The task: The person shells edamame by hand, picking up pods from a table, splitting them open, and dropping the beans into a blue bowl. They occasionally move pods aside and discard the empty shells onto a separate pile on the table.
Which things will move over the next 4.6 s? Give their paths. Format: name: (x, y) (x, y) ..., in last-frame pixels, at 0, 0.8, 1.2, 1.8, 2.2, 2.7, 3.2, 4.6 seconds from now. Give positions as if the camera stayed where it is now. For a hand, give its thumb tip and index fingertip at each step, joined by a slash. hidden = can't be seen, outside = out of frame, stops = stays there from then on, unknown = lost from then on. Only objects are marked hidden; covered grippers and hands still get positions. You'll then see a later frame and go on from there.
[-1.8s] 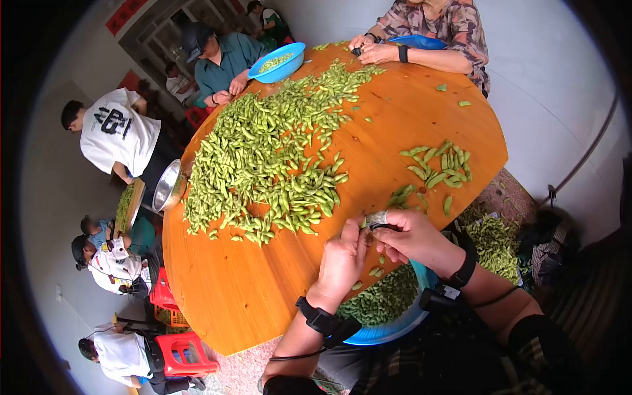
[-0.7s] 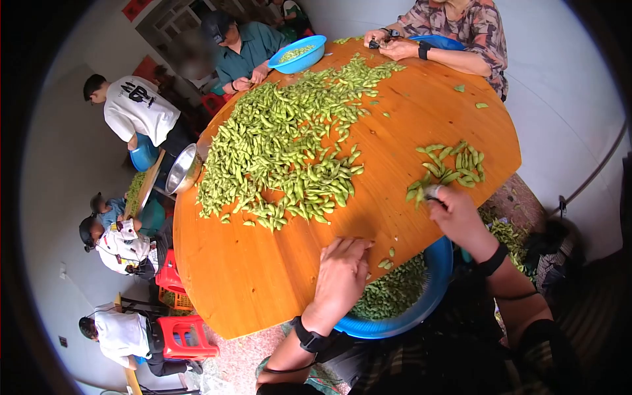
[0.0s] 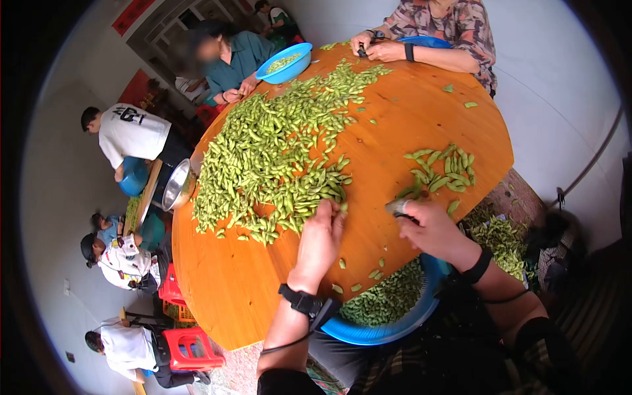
small cutter with teal handle: (401, 213) (375, 222) (377, 217) (371, 221) (370, 219) (365, 222) (373, 222) (431, 186)
green edamame pod: (342, 206) (358, 222) (358, 223) (354, 224) (352, 224) (349, 223) (360, 223) hidden
left hand: (344, 217)/(337, 212) (361, 231)/(364, 212) (352, 225)/(360, 209) (344, 230)/(352, 213) (341, 229)/(350, 213) (342, 223)/(347, 206) (356, 227)/(360, 222) (344, 285)/(344, 274)
right hand: (402, 221)/(396, 218) (371, 231)/(366, 234) (376, 224)/(369, 227) (368, 229)/(357, 222) (366, 228)/(358, 222) (352, 232)/(358, 233) (364, 230)/(366, 233) (427, 192)/(428, 196)

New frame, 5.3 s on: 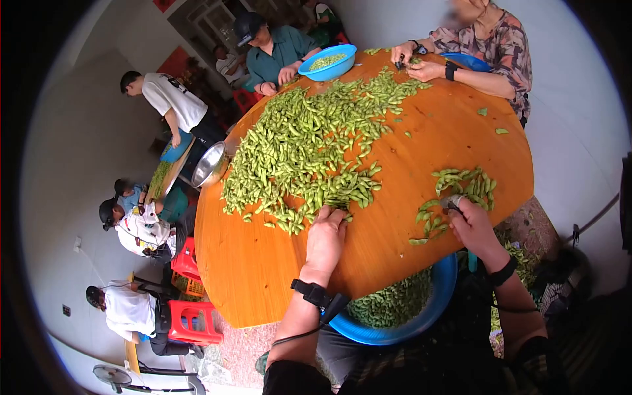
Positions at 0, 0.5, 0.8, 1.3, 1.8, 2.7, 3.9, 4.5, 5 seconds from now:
small cutter with teal handle: (453, 206) (386, 230) (377, 224) (372, 226) (375, 228) (446, 208) (388, 234) (388, 232) (440, 214)
green edamame pod: (347, 217) (359, 222) (362, 220) (361, 226) (363, 230) hidden hidden hidden hidden
green edamame pod: hidden hidden hidden hidden hidden hidden (375, 231) (374, 230) (426, 213)
left hand: (344, 223)/(344, 213) (357, 230)/(359, 220) (361, 227)/(362, 215) (360, 233)/(360, 219) (362, 234)/(367, 222) (335, 224)/(336, 217) (376, 240)/(373, 230) (372, 229)/(377, 222) (372, 296)/(383, 291)
right hand: (452, 213)/(449, 213) (384, 236)/(377, 237) (374, 230)/(370, 232) (371, 233)/(366, 231) (373, 233)/(368, 233) (445, 214)/(443, 210) (387, 240)/(380, 240) (384, 238)/(380, 238) (438, 221)/(431, 217)

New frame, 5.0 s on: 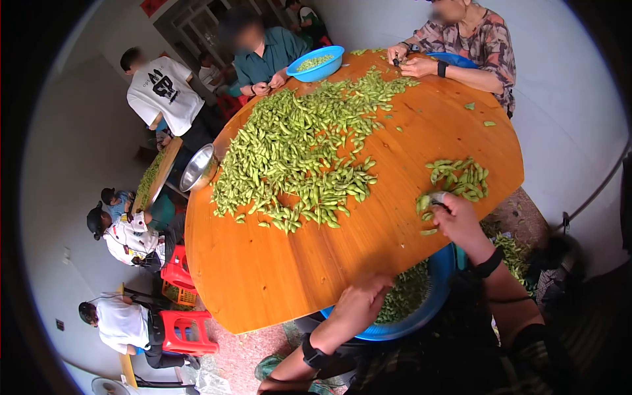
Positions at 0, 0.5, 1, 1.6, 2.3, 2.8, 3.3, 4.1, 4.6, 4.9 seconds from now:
small cutter with teal handle: (438, 202) (444, 202) (402, 220) (391, 223) (397, 219) (395, 227) (450, 193) (448, 195) (409, 220) (404, 220)
left hand: (378, 287)/(389, 281) (339, 218)/(338, 213) (379, 222)/(382, 214) (378, 232)/(378, 210) (379, 221)/(387, 211) (379, 232)/(382, 219) (368, 278)/(375, 263) (344, 216)/(342, 210) (392, 225)/(396, 206) (391, 228)/(395, 207)
right hand: (436, 209)/(430, 205) (443, 208)/(442, 209) (403, 226)/(399, 230) (390, 230)/(388, 236) (397, 225)/(390, 226) (394, 235)/(385, 229) (446, 197)/(443, 198) (447, 200)/(442, 200) (407, 226)/(403, 232) (403, 227)/(402, 233)

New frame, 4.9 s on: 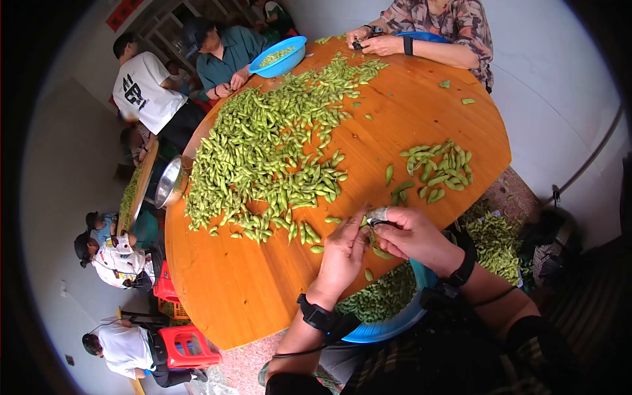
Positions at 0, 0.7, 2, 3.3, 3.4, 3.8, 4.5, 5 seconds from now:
small cutter with teal handle: (378, 221) (372, 215) (365, 226) (405, 202) (420, 189) (376, 226) (391, 225) (376, 229)
green edamame pod: (363, 221) (353, 216) (349, 227) (390, 207) hidden hidden hidden hidden
left hand: (365, 231)/(367, 207) (349, 216)/(359, 207) (344, 231)/(354, 211) (345, 256)/(353, 230) (334, 264)/(347, 244) (371, 298)/(372, 281) (314, 235)/(304, 236) (360, 235)/(356, 218)
right hand: (377, 230)/(377, 237) (368, 225)/(360, 222) (363, 235)/(352, 223) (395, 213)/(401, 216) (409, 197)/(413, 198) (383, 240)/(385, 229) (390, 231)/(391, 234) (374, 236)/(371, 243)

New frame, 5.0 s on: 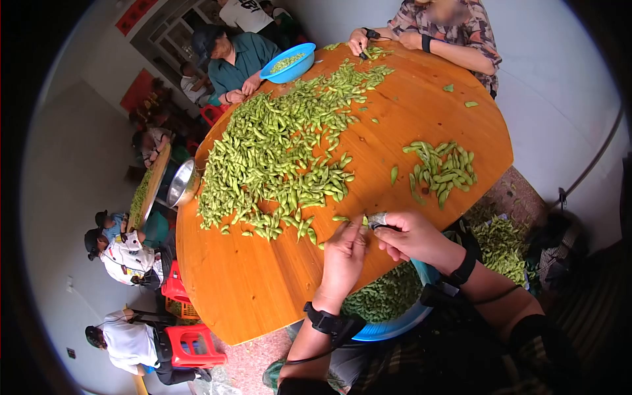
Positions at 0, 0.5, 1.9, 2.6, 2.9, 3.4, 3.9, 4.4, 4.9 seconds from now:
small cutter with teal handle: (380, 225) (378, 223) (366, 223) (373, 224) stops
left hand: (365, 232)/(361, 215) (368, 234)/(368, 217) (360, 232)/(352, 209) (356, 230)/(363, 215) (359, 228)/(366, 217) (351, 223)/(358, 216) (354, 233)/(356, 220) (347, 229)/(358, 222) (348, 230)/(353, 219)
right hand: (378, 232)/(376, 239) (378, 230)/(377, 234) (365, 230)/(364, 235) (372, 231)/(369, 235) (370, 230)/(367, 236) (370, 232)/(361, 232) (370, 232)/(364, 229) (368, 233)/(362, 230) (370, 229)/(363, 224)

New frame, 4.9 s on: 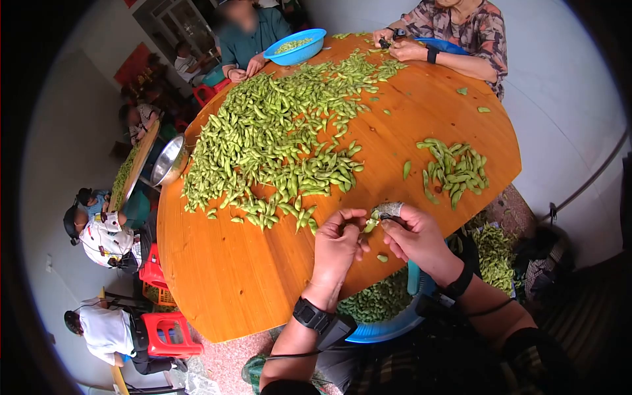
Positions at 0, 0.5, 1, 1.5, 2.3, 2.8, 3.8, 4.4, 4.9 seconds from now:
small cutter with teal handle: (390, 217) (394, 215) (380, 219) (388, 211) (437, 178) (435, 182) (385, 214) (379, 206) (384, 209)
left hand: (358, 224)/(364, 212) (359, 220)/(363, 210) (358, 216)/(357, 200) (367, 220)/(370, 219) (386, 284)/(390, 266) (309, 220)/(305, 207) (369, 226)/(366, 205) (350, 216)/(359, 201) (342, 207)/(346, 201)
right hand: (385, 224)/(377, 218) (389, 223)/(381, 217) (366, 228)/(374, 232) (377, 221)/(385, 224) (436, 180)/(434, 185) (436, 188)/(424, 180) (383, 222)/(380, 228) (382, 211)/(374, 214) (381, 215)/(373, 213)

